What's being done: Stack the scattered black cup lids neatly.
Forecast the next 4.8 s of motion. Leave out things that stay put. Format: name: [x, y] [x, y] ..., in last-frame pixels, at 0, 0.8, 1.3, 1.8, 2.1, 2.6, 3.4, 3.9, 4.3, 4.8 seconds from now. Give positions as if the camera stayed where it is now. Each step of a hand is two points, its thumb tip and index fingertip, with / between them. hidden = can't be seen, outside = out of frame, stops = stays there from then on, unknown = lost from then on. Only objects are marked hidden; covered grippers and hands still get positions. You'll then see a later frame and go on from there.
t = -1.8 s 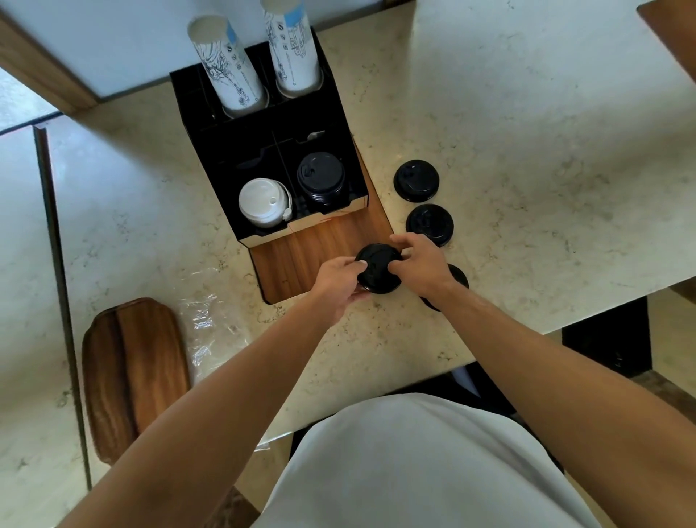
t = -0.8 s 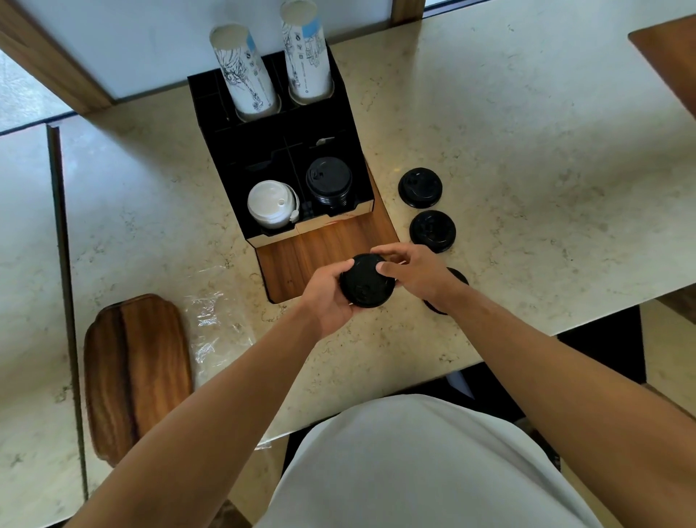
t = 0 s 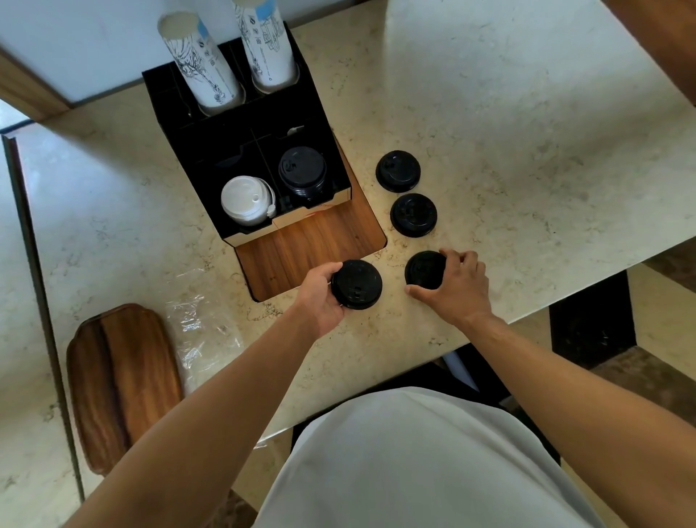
black cup lid: [356, 284] [332, 294] hidden hidden hidden hidden hidden hidden hidden hidden
black cup lid: [426, 272] [340, 286] [326, 292] [332, 273] [341, 254] [342, 242] hidden hidden hidden hidden
black cup lid: [413, 214] [413, 214] [413, 214] [413, 214] [406, 212] [399, 210] [339, 244] [345, 241] [345, 237] [345, 234]
left hand: [344, 268]/[351, 269] [312, 266]/[336, 277] [315, 275]/[328, 275] [332, 267]/[334, 264] [341, 251]/[342, 249] [328, 227]/[342, 233] [332, 233]/[342, 233] [341, 241]/[344, 237] [347, 239]/[345, 233] [331, 215]/[341, 223]
right hand: [407, 287]/[444, 254] [355, 311]/[334, 244] [350, 310]/[316, 245] [355, 289]/[331, 228] [397, 225]/[407, 196] [388, 229]/[408, 190] [352, 263]/[333, 197] [361, 259]/[339, 194] [379, 193]/[377, 174] [383, 190]/[405, 153]

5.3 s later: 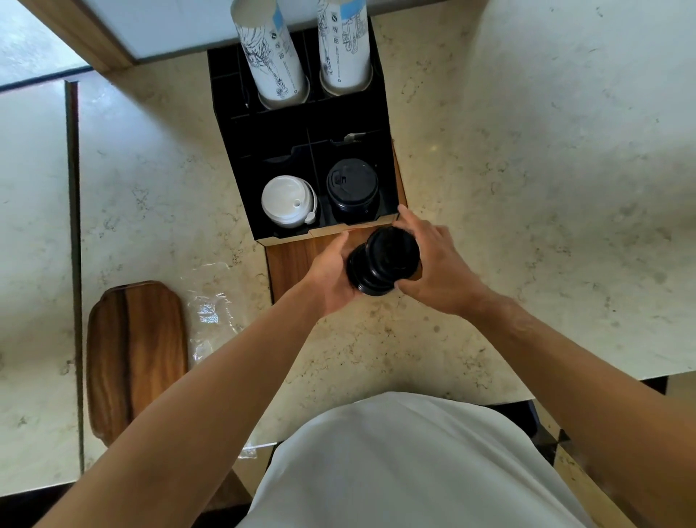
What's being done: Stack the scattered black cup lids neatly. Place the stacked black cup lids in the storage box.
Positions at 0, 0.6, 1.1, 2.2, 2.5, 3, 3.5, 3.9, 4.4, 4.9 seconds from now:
black cup lid: [393, 253] [349, 305] [324, 281] [309, 206] [328, 182] [356, 158] [353, 164] [353, 171] stops
left hand: [346, 232]/[371, 250] [334, 265]/[359, 284] [318, 289]/[325, 271] [297, 219]/[283, 210] [308, 190]/[306, 176] [326, 154]/[326, 155] [324, 162]/[325, 161] [324, 165]/[327, 168] [325, 165]/[327, 176] [323, 163]/[327, 164]
right hand: [400, 285]/[404, 209] [369, 334]/[340, 261] [345, 302]/[337, 244] [321, 208]/[338, 190] [343, 175]/[352, 166] [375, 147]/[375, 156] [373, 160]/[378, 183] [372, 162]/[378, 183] [367, 170]/[383, 197] [367, 167]/[385, 196]

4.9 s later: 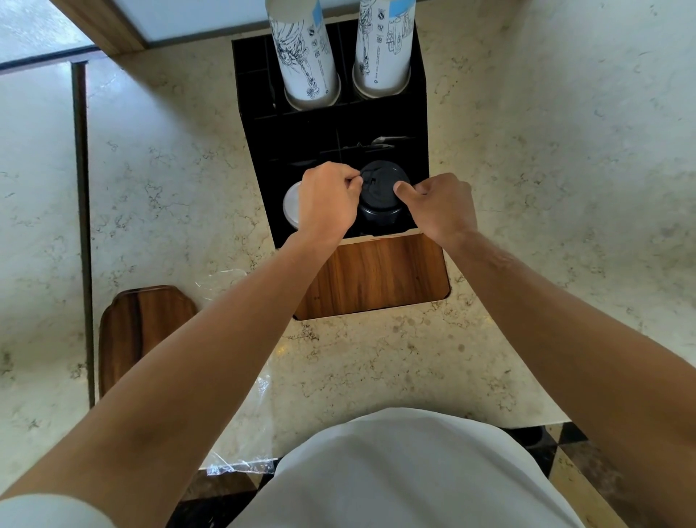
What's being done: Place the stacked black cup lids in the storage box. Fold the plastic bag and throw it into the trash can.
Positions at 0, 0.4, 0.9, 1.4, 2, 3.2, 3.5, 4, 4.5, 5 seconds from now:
clear plastic bag: [252, 394] [252, 394] [252, 394] [252, 394] [252, 394] [268, 379] [317, 356] [339, 341] [339, 356] [331, 368]
left hand: [354, 173]/[357, 173] [352, 169]/[345, 163] [347, 217]/[327, 185] [298, 281]/[278, 249] [212, 386]/[195, 368] [256, 349]/[259, 348] [294, 338]/[297, 334] [306, 336]/[323, 323] [308, 376]/[336, 339] [318, 328]/[330, 322]
right hand: [401, 179]/[421, 213] [410, 173]/[414, 211] [392, 222]/[416, 178] [349, 279]/[363, 233] [263, 369]/[271, 352] [311, 341]/[306, 335] [354, 329]/[349, 326] [387, 337]/[367, 318] [368, 332]/[382, 343] [354, 342]/[360, 344]

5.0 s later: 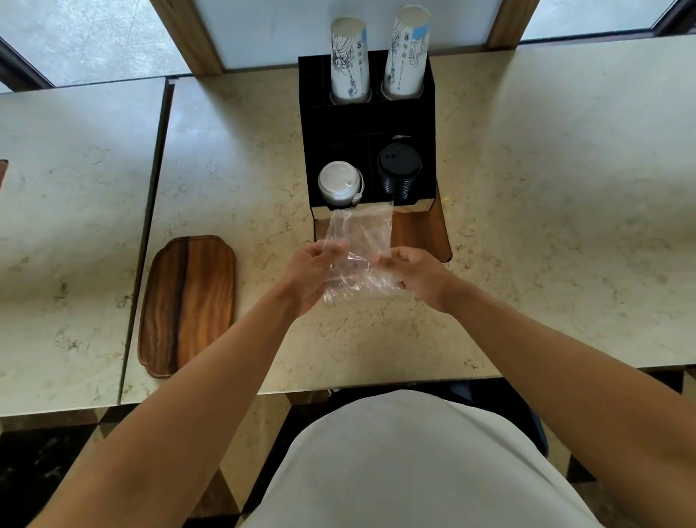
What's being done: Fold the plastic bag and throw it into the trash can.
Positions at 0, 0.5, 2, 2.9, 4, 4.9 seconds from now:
clear plastic bag: [359, 254] [363, 262] [373, 242] [375, 251] stops
left hand: [344, 250]/[352, 255] [349, 268]/[352, 264] [341, 266]/[355, 245] [349, 277]/[359, 257] [364, 270]/[366, 255] [354, 272]/[368, 249]
right hand: [374, 256]/[377, 268] [377, 254]/[382, 259] [397, 252]/[382, 237] [404, 252]/[387, 247] [390, 265]/[389, 236] [396, 257]/[382, 245]

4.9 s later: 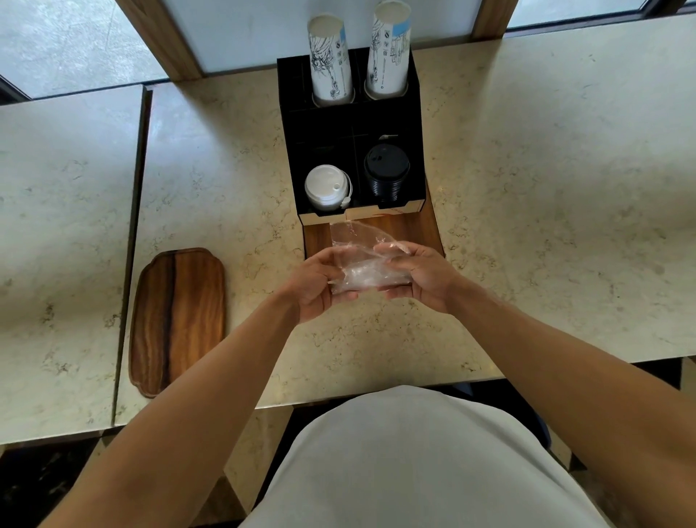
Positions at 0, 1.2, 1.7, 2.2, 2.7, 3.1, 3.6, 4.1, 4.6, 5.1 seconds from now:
clear plastic bag: [368, 261] [373, 284] [384, 273] [400, 288] [424, 297] [485, 328] [592, 439] [615, 471] [542, 445] [499, 412]
left hand: [345, 281]/[358, 256] [372, 302]/[372, 291] [381, 283]/[364, 265] [393, 307]/[388, 269] [415, 291]/[411, 280] [477, 324]/[472, 315] [592, 432]/[582, 413] [609, 461]/[608, 444] [534, 430]/[543, 431] [500, 404]/[501, 400]
right hand: [386, 263]/[372, 252] [381, 280]/[392, 238] [395, 270]/[388, 259] [413, 303]/[409, 259] [438, 288]/[445, 292] [498, 331]/[509, 323] [605, 442]/[610, 441] [629, 497]/[636, 491] [547, 464]/[553, 457] [504, 424]/[499, 422]

